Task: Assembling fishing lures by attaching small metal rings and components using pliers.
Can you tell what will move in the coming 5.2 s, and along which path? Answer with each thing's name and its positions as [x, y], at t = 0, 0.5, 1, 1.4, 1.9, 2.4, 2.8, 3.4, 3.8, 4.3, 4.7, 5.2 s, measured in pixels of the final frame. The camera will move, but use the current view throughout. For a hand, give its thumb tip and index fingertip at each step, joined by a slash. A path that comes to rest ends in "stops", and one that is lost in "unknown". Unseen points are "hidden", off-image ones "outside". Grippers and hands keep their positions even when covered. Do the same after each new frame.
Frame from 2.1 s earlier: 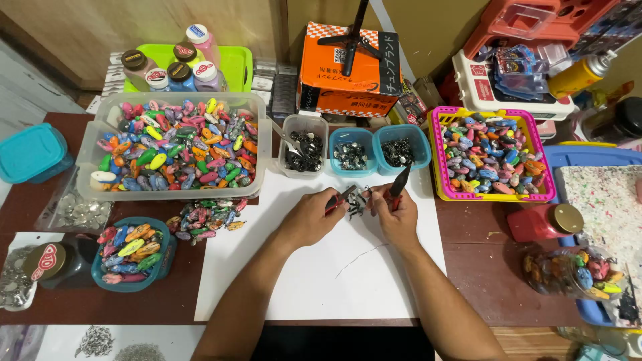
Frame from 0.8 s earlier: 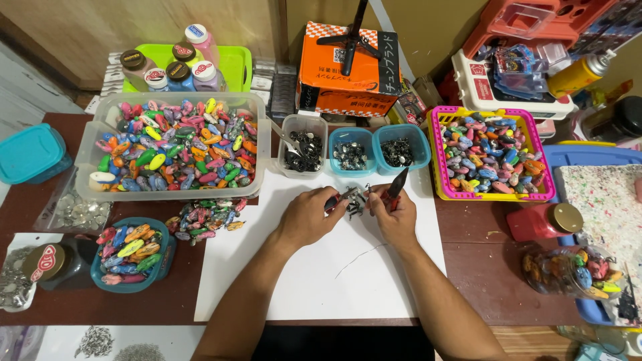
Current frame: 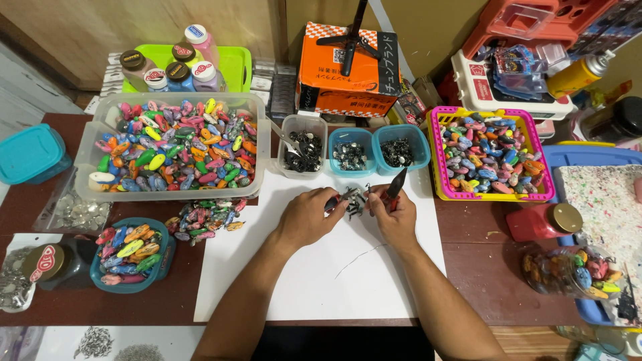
long-nose pliers with red and black handles: [392, 194] [392, 193] [392, 194] [391, 194] [390, 194] [390, 196] [390, 197] [387, 202] [388, 203] [385, 205] stops
right hand: [372, 195]/[374, 197] [371, 195]/[374, 197] [372, 196]/[375, 197] [370, 196]/[373, 198] [371, 196]/[373, 199] [371, 196]/[372, 194] [371, 197]/[372, 198] [368, 202]/[370, 205] [366, 204]/[369, 206] [362, 206]/[365, 208] stops

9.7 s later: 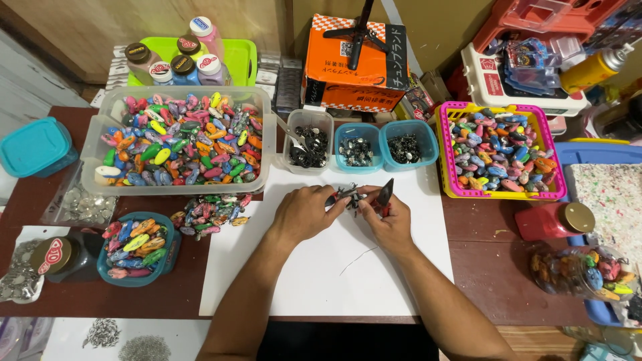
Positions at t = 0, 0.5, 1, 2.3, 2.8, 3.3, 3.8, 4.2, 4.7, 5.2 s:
short-nose pliers with red and black handles: [332, 199] [331, 199] [331, 199] [312, 196] [314, 193] [315, 193] [320, 194] [317, 192] stops
long-nose pliers with red and black handles: [383, 200] [383, 200] [382, 201] [353, 226] [349, 218] [351, 215] [357, 219] [351, 218] [381, 192] [382, 203]
left hand: [345, 202]/[331, 201] [347, 202]/[329, 203] [340, 199]/[327, 204] [321, 193]/[307, 201] [324, 192]/[310, 198] [325, 191]/[313, 200] [330, 193]/[318, 197] [326, 190]/[315, 196] [320, 188]/[307, 196] [321, 191]/[308, 197]
right hand: [360, 202]/[362, 203] [360, 202]/[361, 203] [358, 203]/[361, 204] [356, 244]/[345, 205] [350, 230]/[343, 196] [352, 229]/[347, 193] [358, 227]/[354, 192] [349, 233]/[349, 193] [373, 203]/[366, 192] [381, 207]/[368, 192]

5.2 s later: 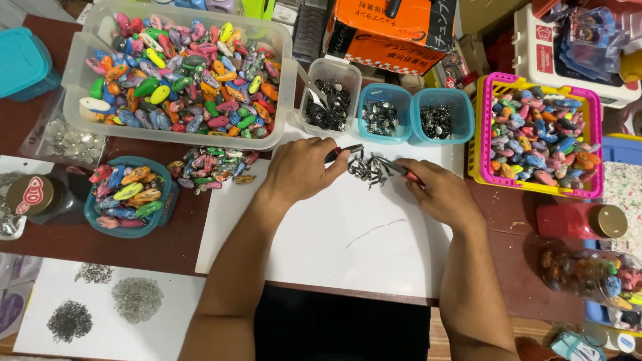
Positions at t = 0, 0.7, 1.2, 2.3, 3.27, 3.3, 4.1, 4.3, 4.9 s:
short-nose pliers with red and black handles: [335, 153] [339, 154] [340, 153] [366, 166] [406, 223] [406, 223] [397, 222] stops
long-nose pliers with red and black handles: [408, 174] [403, 175] [401, 174] [396, 167] [452, 147] stops
small dark metal lure component: hidden hidden hidden [368, 162] [408, 145] [408, 145] [406, 146] stops
left hand: [346, 153]/[329, 158] [350, 155]/[329, 161] [350, 155]/[330, 159] [357, 151]/[340, 156] [374, 218]/[377, 194] [374, 219]/[376, 194] [379, 217]/[375, 193] [380, 217]/[375, 192] [392, 204]/[384, 178]
right hand: [407, 178]/[394, 161] [403, 181]/[388, 163] [404, 181]/[392, 167] [370, 165]/[374, 157] [423, 143]/[421, 148] [423, 143]/[420, 148] [421, 144]/[419, 149] stops

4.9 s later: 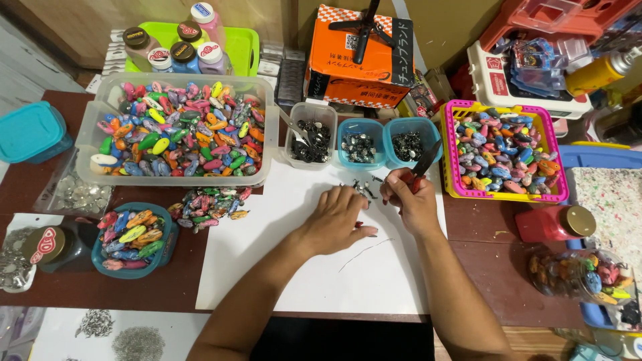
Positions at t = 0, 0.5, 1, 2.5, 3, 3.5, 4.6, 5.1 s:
long-nose pliers with red and black handles: [417, 173] [403, 181] [399, 184] [397, 190] [396, 191] [394, 190] [396, 189] [396, 194]
small dark metal lure component: [377, 179] [369, 193] [366, 194] [367, 203] [366, 203] [364, 202] [352, 183] [352, 182]
left hand: [373, 229]/[363, 206] [362, 194]/[364, 189] [357, 194]/[360, 193] [357, 208]/[358, 204] [358, 210]/[356, 201] [357, 209]/[354, 200] [348, 190]/[355, 174] [349, 189]/[355, 174]
right hand: [390, 175]/[389, 180] [373, 188]/[373, 192] [372, 193]/[371, 196] [374, 200]/[371, 201] [372, 201]/[371, 202] [371, 200]/[370, 200] [394, 198]/[384, 184] [394, 203]/[385, 192]

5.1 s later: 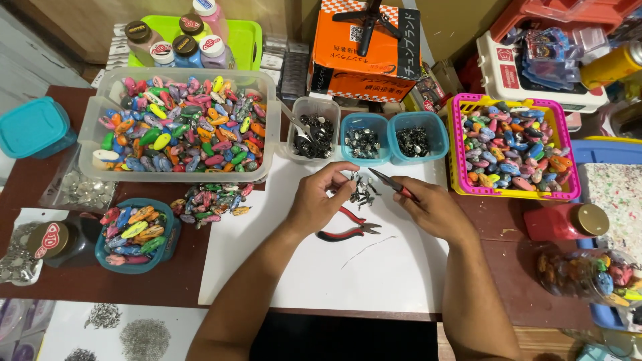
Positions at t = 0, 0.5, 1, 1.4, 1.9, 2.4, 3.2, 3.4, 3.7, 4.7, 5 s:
small dark metal lure component: [355, 176] [355, 177] [355, 178] [355, 178] [355, 179] [352, 178] [356, 183] [356, 183] [356, 183] [348, 175] [367, 193]
left hand: [352, 184]/[358, 168] [352, 186]/[360, 169] [352, 186]/[360, 170] [352, 185]/[360, 171] [352, 186]/[359, 172] [351, 185]/[358, 170] [354, 188]/[364, 175] [352, 188]/[362, 174] [352, 189]/[362, 175] [346, 183]/[354, 165] [365, 201]/[365, 186]
right hand: [398, 198]/[388, 186] [398, 199]/[388, 186] [398, 200]/[387, 186] [397, 199]/[386, 184] [397, 200]/[386, 184] [395, 201]/[385, 183] [392, 207]/[377, 189] [392, 207]/[380, 191] [393, 207]/[380, 192] [392, 196]/[382, 180] [370, 197]/[368, 189]

